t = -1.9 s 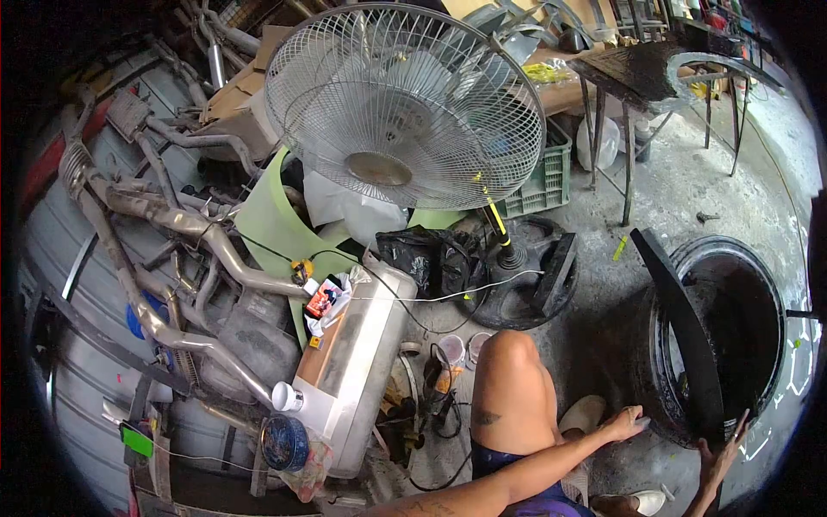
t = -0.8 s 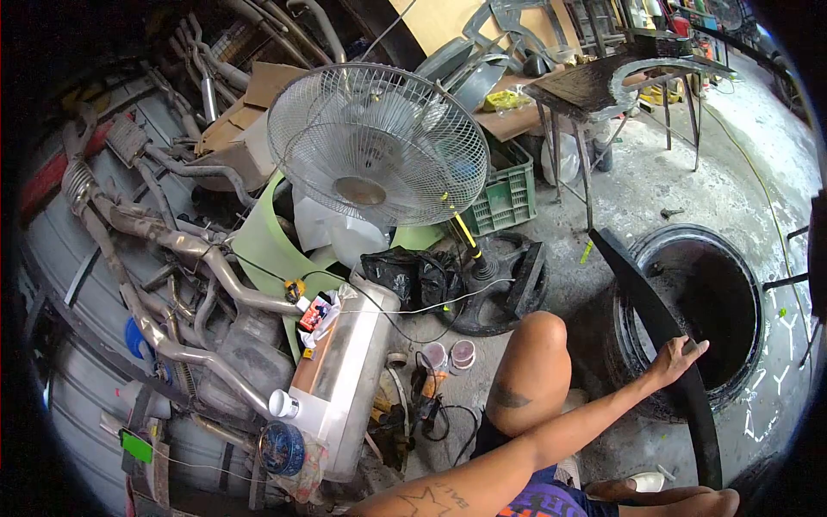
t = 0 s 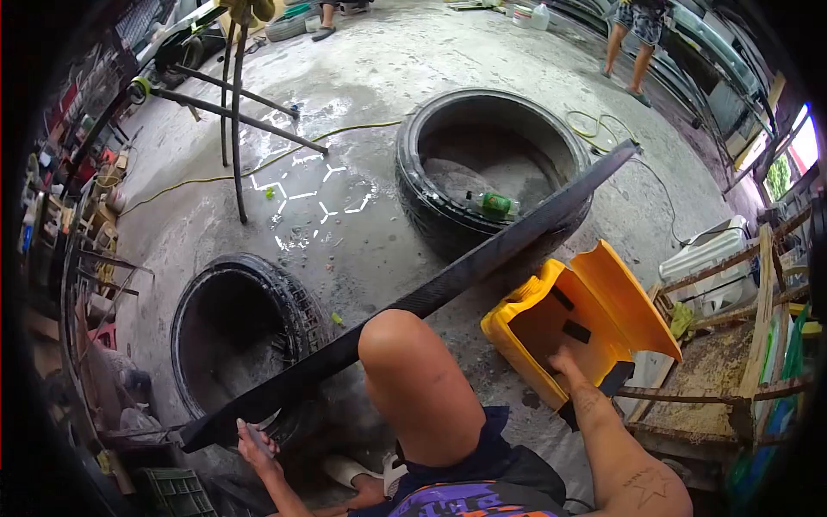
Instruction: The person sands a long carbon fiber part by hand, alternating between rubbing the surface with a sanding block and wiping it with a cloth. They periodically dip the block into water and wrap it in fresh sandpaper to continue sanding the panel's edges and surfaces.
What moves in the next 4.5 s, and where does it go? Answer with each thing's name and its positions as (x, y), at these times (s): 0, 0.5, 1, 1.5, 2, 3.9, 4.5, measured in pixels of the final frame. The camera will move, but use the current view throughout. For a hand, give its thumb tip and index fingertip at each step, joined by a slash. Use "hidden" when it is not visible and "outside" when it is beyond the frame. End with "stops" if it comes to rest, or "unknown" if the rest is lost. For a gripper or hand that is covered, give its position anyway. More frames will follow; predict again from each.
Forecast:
small grey sanding block: (260, 442) (258, 379) (536, 340) (521, 312) (525, 295) hidden (252, 408)
dark sandpaper sheet: (556, 352) (553, 351) (561, 347) (546, 331) (542, 313) hidden (251, 412)
left hand: (235, 421)/(254, 428) (218, 359)/(258, 356) (532, 318)/(541, 337) (508, 289)/(526, 303) (514, 280)/(520, 294) (257, 260)/(284, 242) (242, 431)/(247, 409)
right hand: (547, 359)/(553, 356) (558, 337)/(556, 342) (569, 339)/(559, 338) (548, 296)/(531, 306) (533, 280)/(528, 286) (341, 221)/(329, 191) (276, 407)/(256, 387)

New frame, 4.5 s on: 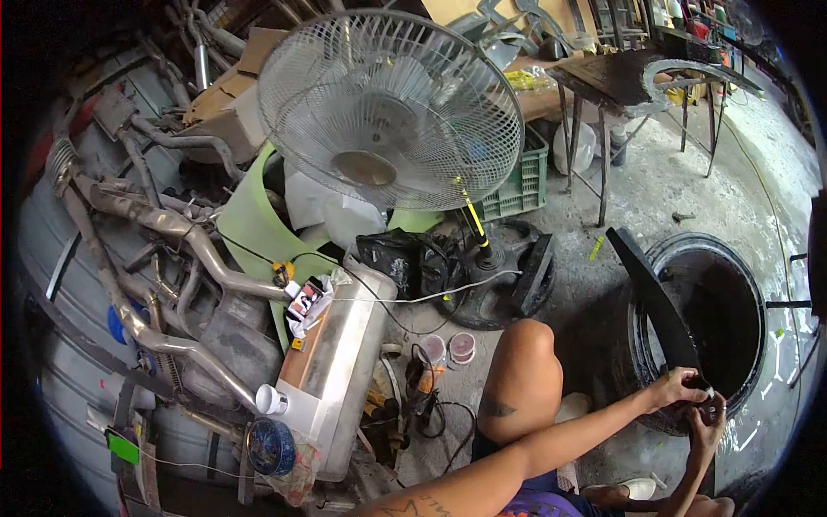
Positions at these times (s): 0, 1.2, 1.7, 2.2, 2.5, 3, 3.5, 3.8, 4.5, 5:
long black carbon fiber part: (691, 375) (691, 375) (720, 401) (721, 400) (720, 401) (720, 393) (716, 380) (714, 382) (719, 394) (717, 390)
small grey sanding block: (703, 392) (693, 413) (653, 365) (621, 325) (634, 300) (593, 234) (600, 253) (611, 264) (649, 304) (623, 267)
dark sandpaper sheet: (698, 388) (691, 414) (647, 366) (621, 331) (629, 301) (591, 234) (600, 254) (610, 265) (649, 306) (624, 268)
left hand: (705, 397)/(702, 386) (690, 414)/(696, 400) (662, 370)/(658, 359) (627, 318)/(627, 315) (643, 304)/(637, 288) (600, 236)/(592, 224) (607, 258)/(603, 249) (620, 268)/(614, 260) (652, 305)/(649, 296) (630, 272)/(625, 266)
right hand: (692, 411)/(710, 391) (680, 427)/(707, 404) (669, 417)/(706, 383) (676, 418)/(702, 392) (669, 422)/(695, 394) stops

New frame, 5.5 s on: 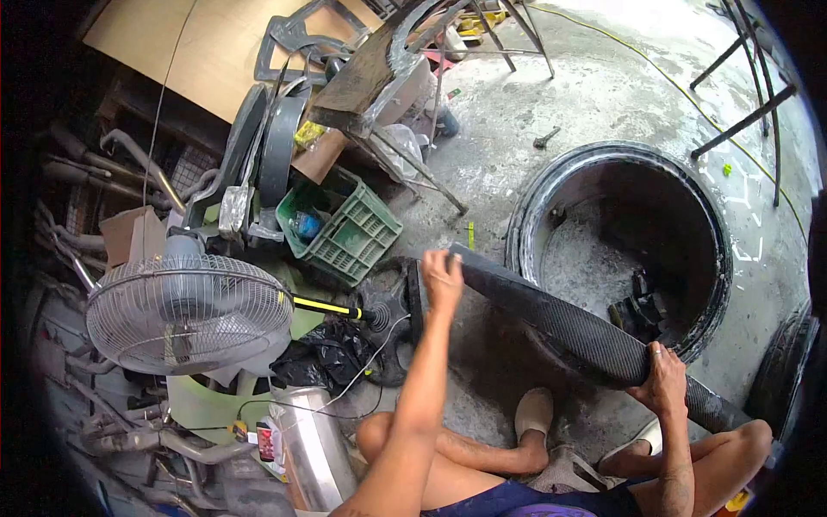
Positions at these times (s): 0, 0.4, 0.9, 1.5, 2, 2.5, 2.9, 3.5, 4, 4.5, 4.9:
long black carbon fiber part: (649, 371) (650, 371) (651, 372) (657, 377) (656, 376) (656, 375) (657, 377) (665, 381) (670, 394) (677, 390) (665, 377)
small grey sanding block: (447, 261) (473, 273) (596, 322) (620, 331) (591, 327) (551, 314) (607, 351) (593, 347) (572, 342) (580, 343) (568, 307)
dark sandpaper sheet: (448, 262) (475, 274) (597, 324) (621, 333) (592, 329) (551, 314) (609, 352) (592, 350) (568, 346) (576, 345) (568, 309)
left hand: (461, 257)/(451, 254) (494, 273)/(483, 270) (593, 324)/(584, 313) (617, 331)/(610, 323) (602, 333)/(598, 326) (568, 319)/(559, 317) (607, 347)/(599, 339) (606, 351)/(598, 332) (584, 344)/(571, 323) (590, 344)/(575, 328) (580, 308)/(565, 292)
right hand: (630, 389)/(651, 351) (632, 388)/(652, 348) (629, 387)/(651, 345) (629, 385)/(649, 344) (631, 385)/(651, 346) (628, 386)/(650, 341) (629, 385)/(650, 340) (629, 387)/(647, 341) (610, 384)/(638, 332) (664, 412)/(691, 369) (634, 377)/(655, 339)

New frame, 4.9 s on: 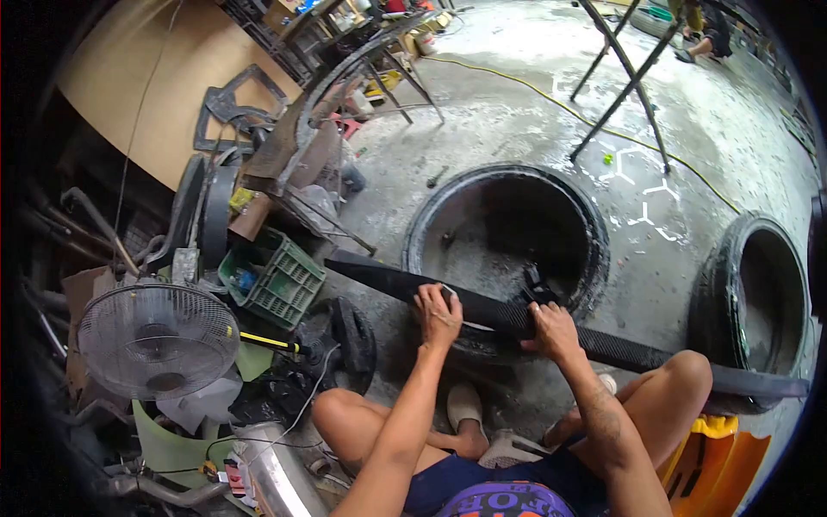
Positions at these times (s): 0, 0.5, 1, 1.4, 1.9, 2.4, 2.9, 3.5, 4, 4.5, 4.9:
long black carbon fiber part: (558, 336) (552, 337) (541, 331) stops
small grey sanding block: (445, 296) (490, 303) (430, 294) (424, 295) (492, 301) (438, 285) (455, 287) (500, 296) (451, 281) (491, 293) (443, 281)
dark sandpaper sheet: (445, 297) (490, 303) (430, 294) (424, 295) (492, 301) (438, 285) (455, 288) (500, 296) (451, 281) (491, 293) (443, 281)
left hand: (454, 295)/(439, 285) (490, 295)/(486, 301) (447, 290)/(446, 298) (440, 288)/(439, 296) (494, 296)/(488, 304) (459, 284)/(456, 292) (464, 277)/(457, 287) (500, 288)/(496, 296) (467, 274)/(464, 284) (493, 285)/(490, 291) (456, 275)/(455, 281)

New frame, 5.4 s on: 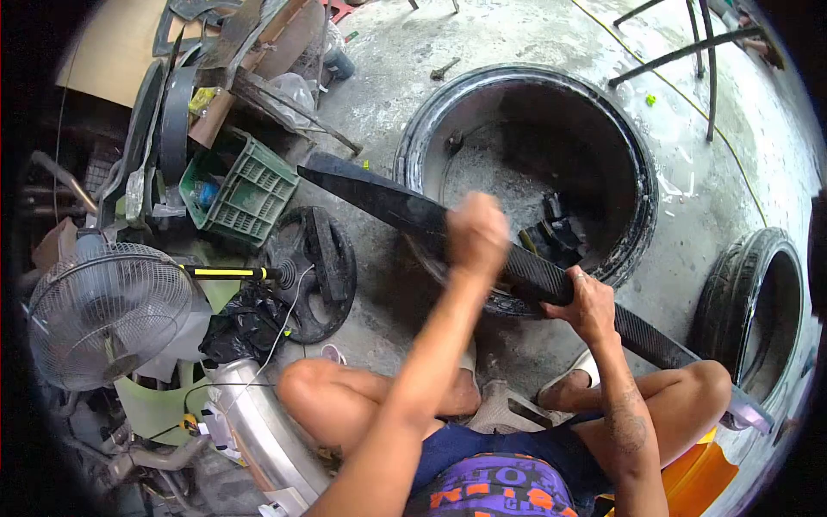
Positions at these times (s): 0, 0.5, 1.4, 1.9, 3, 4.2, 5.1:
small grey sanding block: (483, 217) (500, 228) (404, 210) (504, 236) (424, 206) (510, 235) (429, 245)
dark sandpaper sheet: (483, 217) (500, 228) (404, 210) (504, 236) (424, 206) (510, 235) (426, 246)
left hand: (493, 209)/(489, 216) (506, 222)/(502, 225) (433, 205)/(428, 214) (508, 231)/(506, 237) (451, 202)/(446, 210) (512, 226)/(507, 234) (443, 240)/(424, 226)
right hand: (549, 308)/(570, 278) (547, 308)/(569, 276) (547, 307)/(571, 278) (547, 304)/(569, 278) (548, 306)/(570, 275) (546, 306)/(568, 276) (538, 298)/(552, 256)

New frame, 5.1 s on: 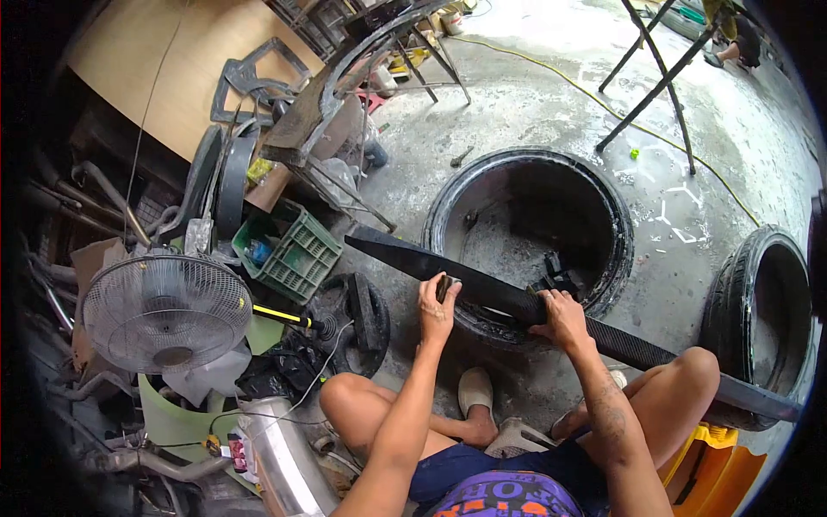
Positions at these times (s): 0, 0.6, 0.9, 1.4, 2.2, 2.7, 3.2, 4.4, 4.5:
long black carbon fiber part: (562, 321) (569, 336) (568, 329) (566, 324) (565, 322) (563, 323) (561, 318) (564, 328) (562, 325)
small grey sanding block: (446, 287) (492, 303) (504, 306) (469, 287) (523, 308) (465, 284) (517, 302) (520, 310) (478, 296)
dark sandpaper sheet: (443, 288) (492, 303) (504, 306) (469, 287) (523, 308) (465, 284) (517, 302) (520, 310) (478, 296)
left hand: (456, 282)/(442, 274) (504, 299)/(489, 298) (512, 300)/(497, 295) (487, 280)/(469, 279) (525, 304)/(513, 298) (482, 288)/(475, 285) (524, 297)/(510, 289) (524, 309)/(512, 303) (498, 297)/(486, 292)
right hand: (534, 327)/(541, 291) (531, 345)/(536, 306) (531, 338)/(537, 299) (524, 329)/(544, 300) (526, 330)/(544, 307) (527, 333)/(544, 309) (530, 328)/(547, 305) (542, 337)/(545, 309) (542, 335)/(545, 308)

